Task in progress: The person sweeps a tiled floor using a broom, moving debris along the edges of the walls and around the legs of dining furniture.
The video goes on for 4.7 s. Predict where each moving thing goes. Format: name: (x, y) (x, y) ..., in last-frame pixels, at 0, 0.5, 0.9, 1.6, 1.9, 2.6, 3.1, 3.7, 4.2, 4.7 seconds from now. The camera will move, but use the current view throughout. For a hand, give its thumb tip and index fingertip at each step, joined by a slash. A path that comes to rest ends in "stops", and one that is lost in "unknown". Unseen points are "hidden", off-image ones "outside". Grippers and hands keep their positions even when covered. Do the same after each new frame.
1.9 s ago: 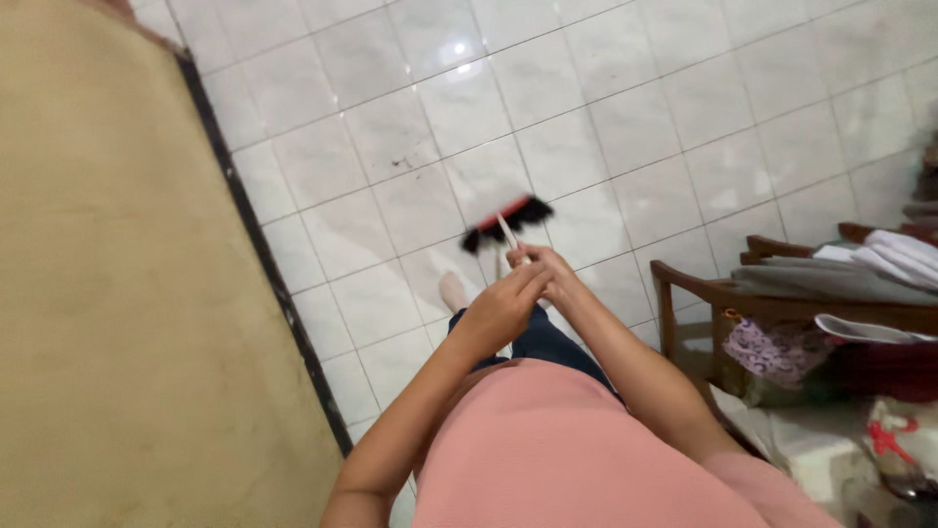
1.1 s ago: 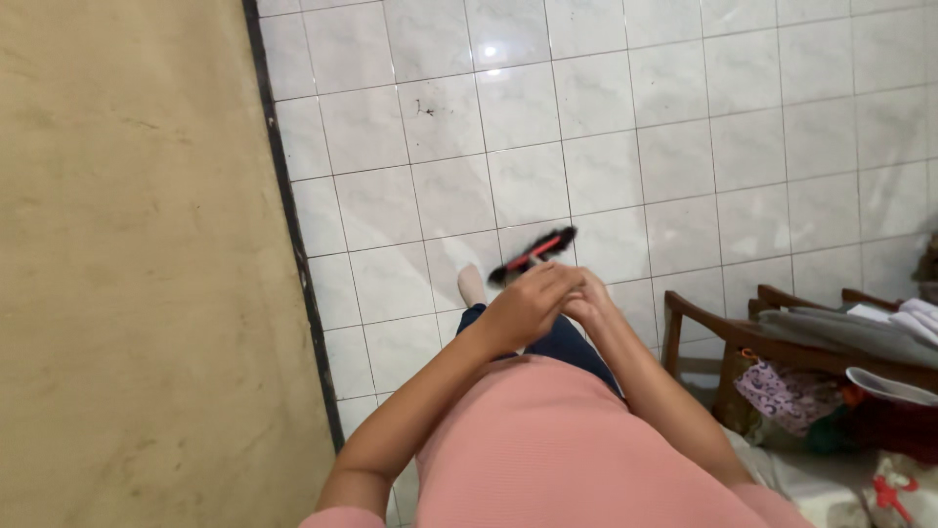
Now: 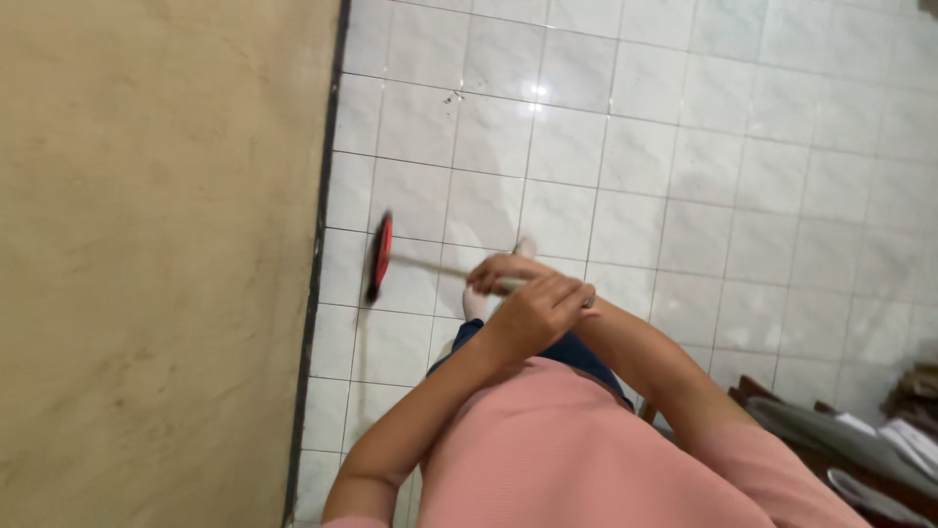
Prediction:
red and black broom with pale handle: (440, 268) (466, 212) (497, 96) (468, 131) (425, 85) (328, 187) (339, 76) (332, 231) (402, 19) (404, 31)
left hand: (593, 310)/(588, 286) (596, 238)/(591, 219) (609, 177)/(605, 153) (592, 163)/(584, 171) (568, 126)/(557, 134) (420, 146)/(416, 151) (411, 106)/(403, 108) (438, 127)/(420, 153) (501, 43)/(492, 44) (567, 5)/outside
right hand: (483, 275)/(472, 284) (505, 234)/(512, 234) (517, 148)/(520, 138) (501, 170)/(508, 175) (474, 137)/(479, 133) (373, 203)/(385, 203) (394, 125)/(405, 129) (386, 188)/(395, 192) (443, 68)/(453, 74) (451, 65)/(459, 76)

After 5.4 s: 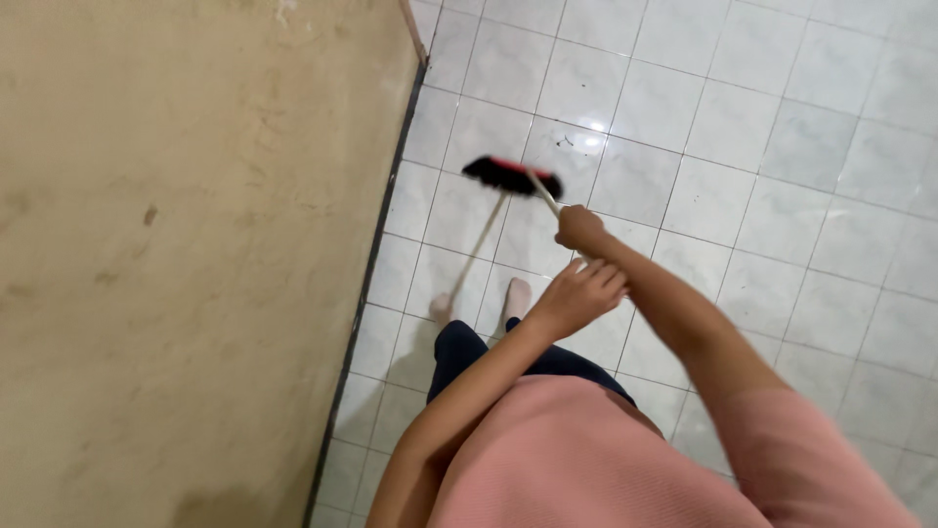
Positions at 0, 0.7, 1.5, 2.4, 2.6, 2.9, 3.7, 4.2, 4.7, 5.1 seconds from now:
red and black broom with pale handle: (544, 194) (579, 308) (529, 189) (618, 507) (640, 446) (674, 372) (678, 447) (771, 335) (747, 393) (833, 440)
left hand: (624, 295)/(614, 285) (552, 399)/(527, 386) (532, 300)/(504, 296) (604, 521)/(584, 495) (618, 494)/(595, 479) (653, 504)/(624, 487) (702, 447)/(671, 427) (768, 465)/(741, 445) (758, 469)/(731, 453) outside
right hand: (562, 238)/(568, 234) (560, 326)/(548, 331) (519, 215)/(515, 217) (584, 456)/(584, 448) (597, 408)/(597, 406) (625, 368)/(618, 365) (643, 395)/(640, 398) (704, 343)/(697, 333) (694, 376)/(693, 381) (760, 435)/(752, 424)

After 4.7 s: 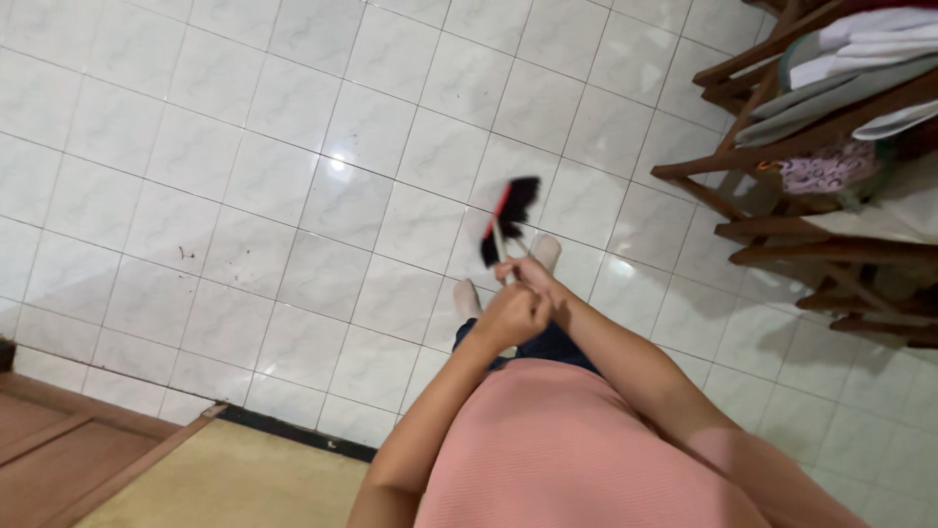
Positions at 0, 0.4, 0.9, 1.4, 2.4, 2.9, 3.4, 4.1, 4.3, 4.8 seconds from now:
red and black broom with pale handle: (500, 242) (550, 165) (708, 167) (599, 102) outside (714, 21) (695, 55) outside outside outside
left hand: (547, 298)/(534, 314) (668, 245)/(648, 260) (728, 212)/(700, 228) (723, 155)/(702, 174) outside outside (644, 3)/(638, 15) outside outside outside
right hand: (498, 256)/(501, 261) (560, 197)/(549, 203) (659, 191)/(661, 190) (591, 140)/(589, 150) (627, 66)/(625, 71) (655, 67)/(647, 77) (666, 81)/(660, 90) (611, 38)/(611, 40) outside (683, 37)/(679, 42)

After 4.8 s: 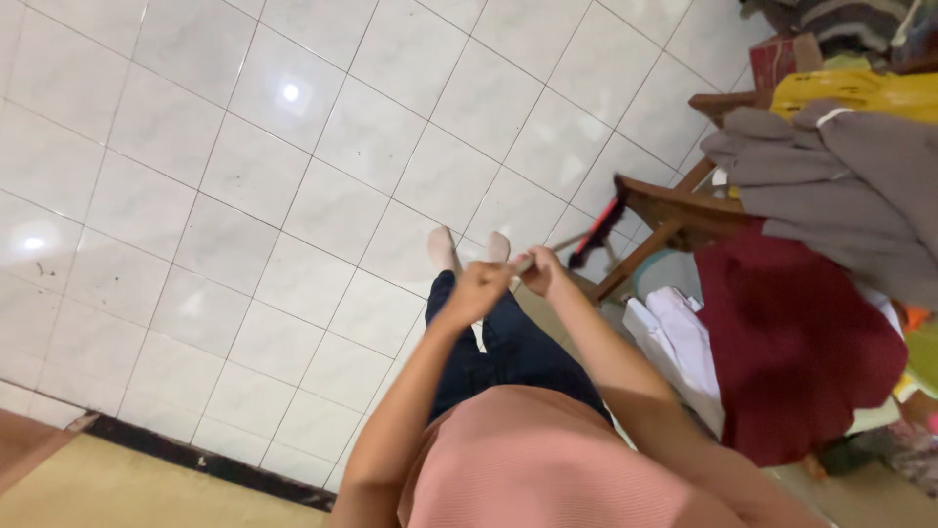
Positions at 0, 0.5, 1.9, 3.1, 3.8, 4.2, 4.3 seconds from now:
red and black broom with pale handle: (563, 246) (424, 199) (351, 203) (685, 100) (701, 59) (684, 48) (687, 46)
left hand: (511, 269)/(498, 293) (461, 284)/(453, 313) (462, 305)/(446, 319) (670, 148)/(629, 192) (638, 15)/(630, 53) outside outside
right hand: (526, 244)/(521, 248) (421, 215)/(426, 224) (395, 218)/(382, 227) (613, 122)/(609, 135) (631, 76)/(624, 85) (635, 63)/(626, 69) (638, 59)/(631, 65)

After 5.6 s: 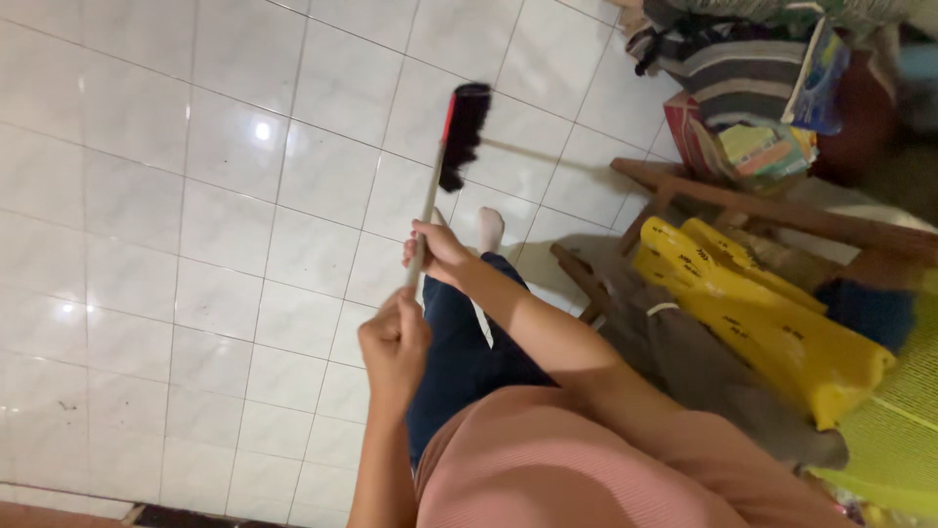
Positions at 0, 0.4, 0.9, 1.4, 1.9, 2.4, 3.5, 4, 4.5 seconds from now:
red and black broom with pale handle: (432, 195) (549, 244) (393, 243) (436, 265) (358, 241) (517, 213) (503, 51) (617, 102) (354, 103)
left hand: (406, 288)/(415, 340) (495, 304)/(483, 342) (453, 325)/(452, 351) (463, 436)/(442, 437) (424, 337)/(408, 350) (487, 353)/(453, 357) (642, 114)/(622, 157) (612, 159)/(588, 192) (461, 143)/(459, 179)
right hand: (412, 222)/(416, 231) (520, 241)/(516, 247) (399, 253)/(408, 261) (454, 256)/(457, 270) (386, 244)/(394, 255) (508, 210)/(503, 228) (497, 94)/(500, 109) (571, 119)/(565, 128) (393, 134)/(391, 147)

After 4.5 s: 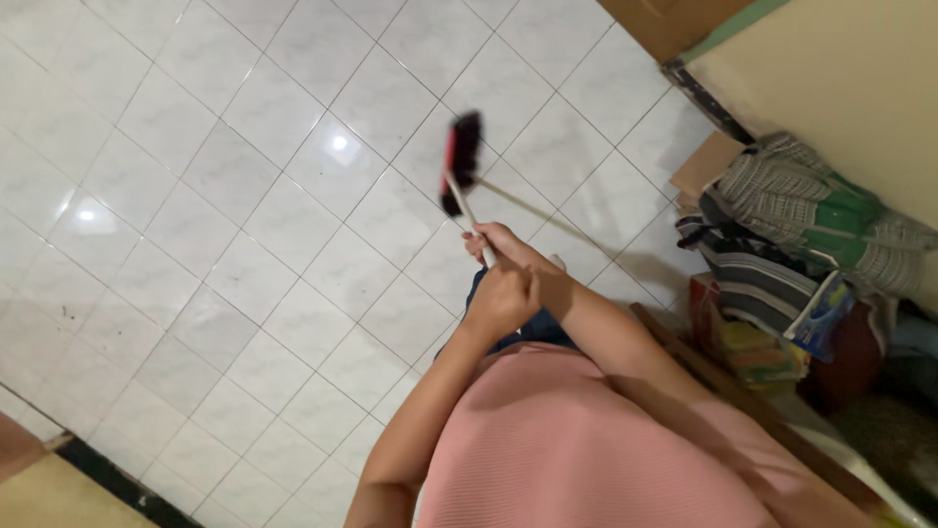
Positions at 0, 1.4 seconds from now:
red and black broom with pale handle: (463, 205) (593, 86)
left hand: (536, 274)/(523, 296) (637, 119)/(628, 145)
right hand: (473, 227)/(468, 236) (564, 135)/(565, 142)

